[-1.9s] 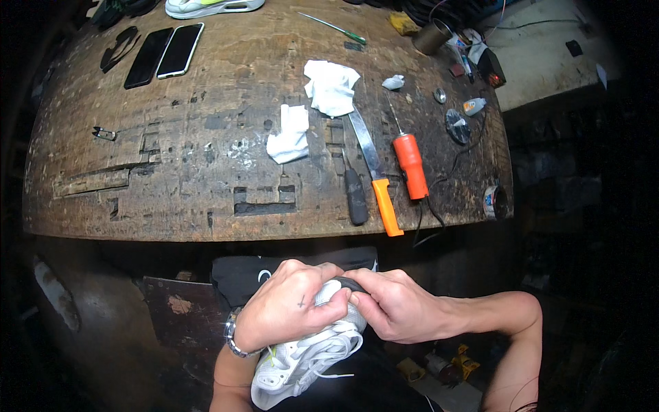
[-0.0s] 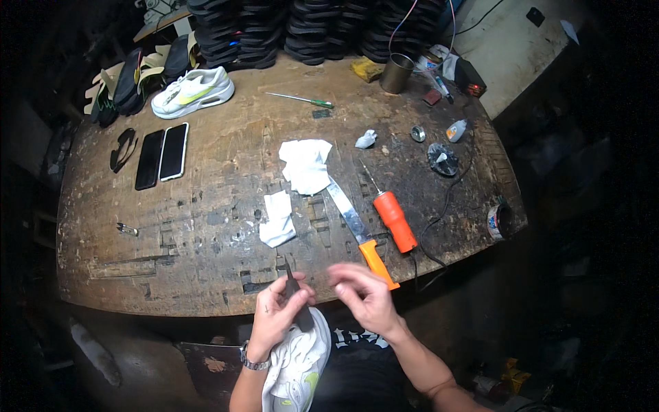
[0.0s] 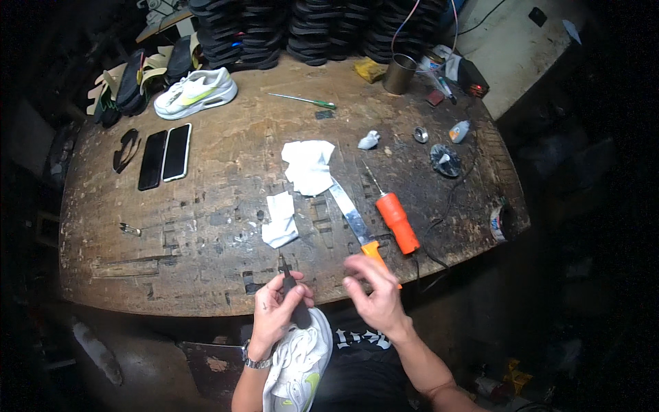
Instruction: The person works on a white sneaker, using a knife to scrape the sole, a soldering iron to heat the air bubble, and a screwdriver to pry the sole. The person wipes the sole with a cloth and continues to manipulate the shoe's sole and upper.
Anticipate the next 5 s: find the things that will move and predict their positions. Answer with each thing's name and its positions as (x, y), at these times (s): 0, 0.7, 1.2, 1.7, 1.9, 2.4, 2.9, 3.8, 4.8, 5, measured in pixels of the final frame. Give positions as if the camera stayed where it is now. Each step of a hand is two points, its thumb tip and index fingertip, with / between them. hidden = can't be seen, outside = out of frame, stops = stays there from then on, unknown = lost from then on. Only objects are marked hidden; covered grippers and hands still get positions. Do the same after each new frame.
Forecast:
black-handled awl: (295, 300) (238, 339) (239, 330) (242, 330) (244, 332) (247, 337) (249, 334) hidden hidden hidden
orange-handled knife: (366, 237) (287, 290) (279, 298) (280, 296) (277, 295) (272, 282) (282, 295) (277, 293) (287, 292) (278, 289)
left hand: (302, 289)/(301, 275) (244, 317)/(257, 326) (256, 316)/(268, 322) (255, 311)/(267, 324) (254, 310)/(267, 326) (248, 315)/(268, 319) (256, 313)/(269, 318) (253, 305)/(269, 321) stops
right hand: (350, 286)/(353, 262) (319, 300)/(303, 281) (303, 298)/(288, 284) (299, 295)/(289, 283) (299, 294)/(287, 282) (295, 288)/(284, 277) (304, 295)/(294, 282) (298, 296)/(289, 282) (305, 293)/(298, 280) (299, 290)/(289, 274)

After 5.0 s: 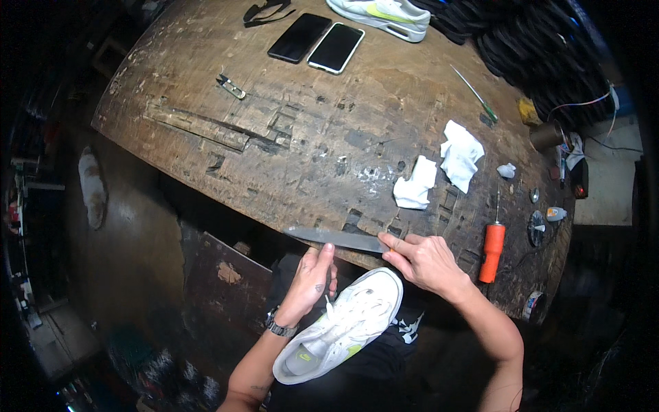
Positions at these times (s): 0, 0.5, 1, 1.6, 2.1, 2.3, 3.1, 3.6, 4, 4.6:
white sneaker with lime swoosh: (343, 328) (343, 328) (343, 328) (348, 306) (342, 300) (343, 299) (339, 298) (355, 300) (364, 320) (364, 320)
black-handled awl: hidden (332, 280) (349, 298) (497, 340) (480, 341) (466, 326) (550, 259) (566, 265) (475, 275) (471, 253)
orange-handled knife: (367, 243) (372, 201) (374, 207) stops
small white cloth: (415, 184) (415, 184) (415, 184) (415, 184) (415, 184) (415, 184) (415, 184) (415, 184) (415, 184) (432, 194)
left hand: (328, 243)/(330, 264) (334, 257)/(338, 253) (328, 245)/(333, 250) (344, 269)/(343, 268) (338, 260)/(334, 256) (340, 261)/(335, 254) (327, 259)/(326, 255) (347, 267)/(346, 258) (403, 276)/(405, 266) (433, 203)/(430, 205)
right hand: (390, 257)/(387, 236) (402, 239)/(402, 217) (357, 288)/(352, 261) (500, 322)/(501, 320) (483, 323)/(487, 323) (474, 314)/(484, 313) (546, 245)/(545, 245) (558, 249)/(555, 249) (464, 275)/(461, 259) (463, 244)/(460, 233)

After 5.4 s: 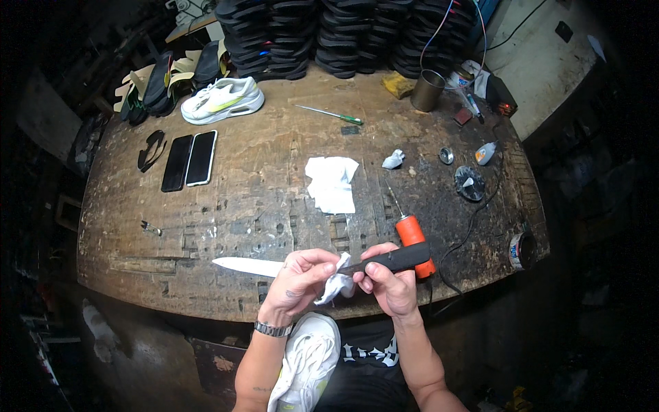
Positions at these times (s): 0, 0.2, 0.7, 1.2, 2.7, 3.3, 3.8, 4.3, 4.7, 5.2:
black-handled awl: (391, 261) (396, 263) (469, 243) (498, 171) (381, 335) (368, 338) (369, 339) (368, 336) (367, 335) (367, 327)
small white cloth: (337, 282) (346, 278) (306, 224) stops
left hand: (329, 268)/(339, 264) (342, 276)/(344, 275) (300, 249)/(294, 244) (301, 311)/(294, 309) (314, 325)/(307, 313) (319, 326)/(310, 313) stops
right hand: (370, 267)/(367, 254) (368, 270)/(367, 257) (447, 238)/(448, 229) (479, 169)/(481, 173) (354, 330)/(353, 317) (340, 334)/(339, 323) (340, 333)/(339, 322) (339, 331)/(339, 321) (339, 330)/(337, 320) (339, 325)/(339, 308)

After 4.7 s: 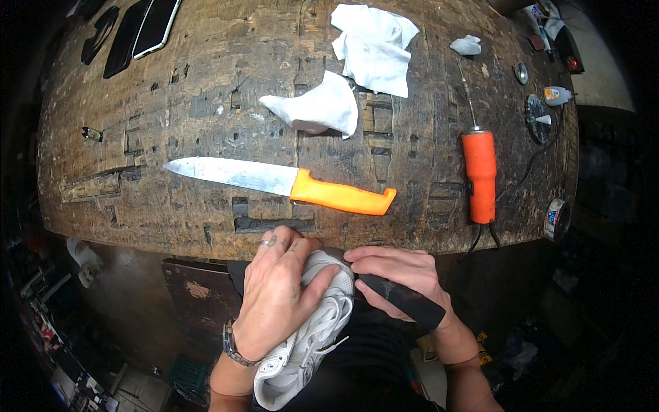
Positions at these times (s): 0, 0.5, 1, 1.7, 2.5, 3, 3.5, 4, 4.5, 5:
white sneaker with lime swoosh: (311, 330) (309, 330) (311, 377) outside outside outside outside outside outside outside
black-handled awl: (398, 299) (402, 288) (408, 313) (397, 387) (397, 363) (395, 350) (399, 351) (410, 370) (414, 383) (412, 392)
left hand: (330, 272)/(315, 249) (326, 274)/(313, 249) (343, 349)/(329, 308) (342, 390)/(334, 360) (355, 400)/(350, 365) (359, 388)/(356, 360) (365, 396)/(363, 367) (358, 396)/(369, 378) (358, 403)/(369, 387) (359, 411)/(368, 395)
right hand: (357, 282)/(357, 269) (360, 276)/(363, 250) (356, 332)/(349, 289) (351, 406)/(345, 371) (365, 404)/(351, 356) (367, 391)/(351, 346) (372, 389)/(357, 346) (378, 410)/(366, 362) outside/(369, 376) outside/(365, 387)

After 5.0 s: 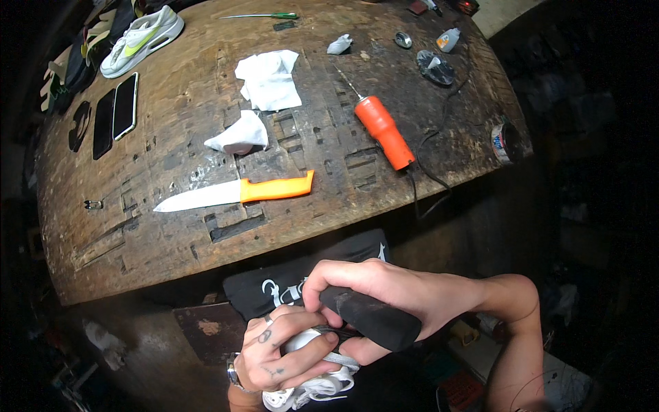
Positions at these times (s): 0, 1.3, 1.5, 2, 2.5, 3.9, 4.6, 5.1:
white sneaker with lime swoosh: (311, 375) (312, 375) (311, 371) (307, 365) (308, 366) (295, 344) (235, 385) (237, 331)
black-handled awl: (368, 316) (367, 318) (367, 315) (365, 312) hidden (353, 269) (310, 343) (312, 294)
left hand: (344, 367)/(338, 339) (341, 355)/(332, 321) (341, 353)/(330, 313) (329, 349)/(321, 297) (325, 356)/(317, 301) (304, 306)/(301, 274) (221, 331)/(253, 295) (247, 317)/(204, 289)
right hand: (348, 363)/(312, 313) (343, 351)/(316, 310) (345, 348)/(319, 306) (344, 343)/(315, 300) unknown

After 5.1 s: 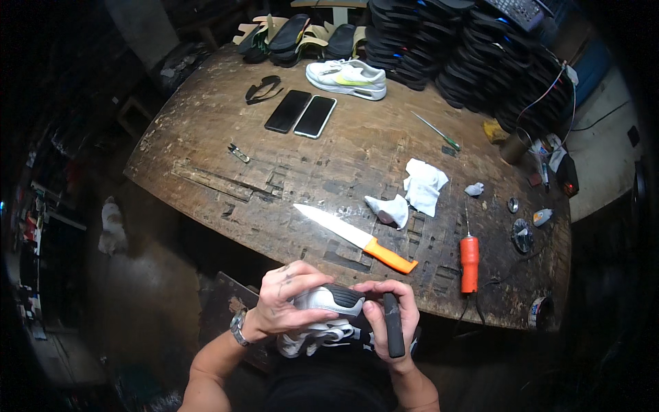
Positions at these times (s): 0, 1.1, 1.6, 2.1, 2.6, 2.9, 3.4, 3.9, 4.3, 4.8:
white sneaker with lime swoosh: (321, 317) (329, 301) (341, 290) (338, 289) (333, 290) (345, 310) (366, 327) stops
black-handled awl: (392, 322) hidden (425, 254) stops
small white cloth: (389, 210) (423, 243) (542, 325) (535, 324) (536, 323) (555, 313) (423, 312) (415, 315) (415, 312) (416, 310)
left hand: (335, 314)/(331, 278) (322, 260)/(322, 243) (338, 258)/(337, 244) (336, 255)/(336, 243) (330, 256)/(330, 245) (346, 281)/(338, 261) (380, 328)/(386, 296) (381, 328)/(382, 296) (380, 326)/(379, 294) (375, 326)/(379, 293)
right hand: (367, 304)/(376, 285) (428, 228)/(430, 235) (545, 319)/(546, 316) (540, 316)/(537, 312) (541, 316)/(538, 313) (555, 301)/(553, 303) (405, 316)/(406, 301) (402, 319)/(402, 309) (400, 319)/(402, 308) (397, 317)/(399, 307)

